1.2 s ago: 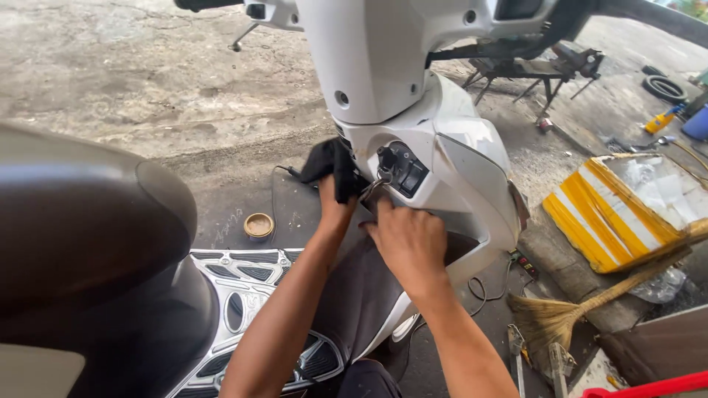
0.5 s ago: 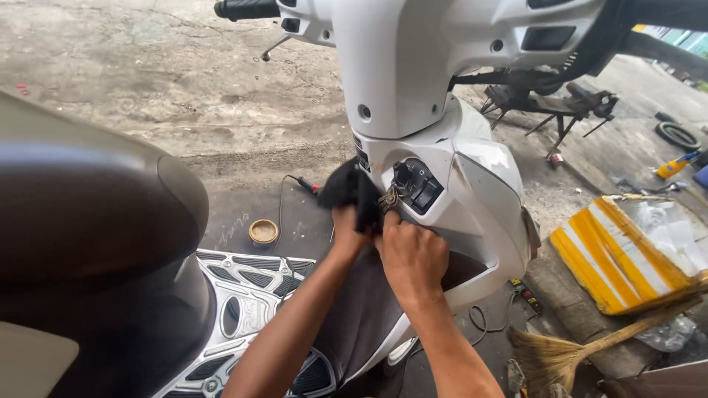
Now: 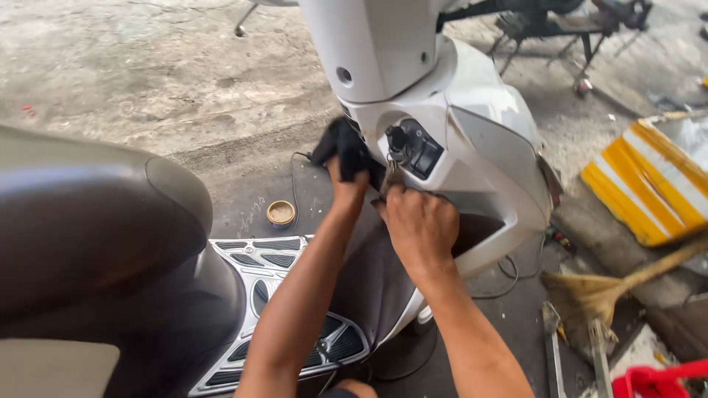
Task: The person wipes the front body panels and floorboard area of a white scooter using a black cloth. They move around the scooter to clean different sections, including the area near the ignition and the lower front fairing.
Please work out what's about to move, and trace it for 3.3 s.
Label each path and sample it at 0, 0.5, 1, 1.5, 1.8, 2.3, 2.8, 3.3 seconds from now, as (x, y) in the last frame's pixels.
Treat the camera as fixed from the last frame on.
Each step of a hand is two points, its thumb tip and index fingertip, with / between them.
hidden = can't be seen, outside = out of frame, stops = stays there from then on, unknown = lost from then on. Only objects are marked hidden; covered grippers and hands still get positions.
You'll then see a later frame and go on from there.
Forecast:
black cloth: (345, 147) (359, 170) (351, 166) (338, 148) (341, 135) (312, 176) (336, 177) (333, 155)
left hand: (372, 179)/(361, 160) (375, 159)/(375, 154) (369, 158)/(369, 152) (369, 162)/(367, 160) (370, 167)/(357, 162) (334, 199)/(324, 184) (352, 168)/(341, 145) (343, 151)/(340, 147)
right hand: (392, 210)/(403, 209) (388, 205)/(397, 207) (380, 213)/(395, 215) (378, 208)/(397, 219) (363, 210)/(388, 218) (354, 208)/(390, 218) (357, 216)/(383, 222) (363, 205)/(386, 207)

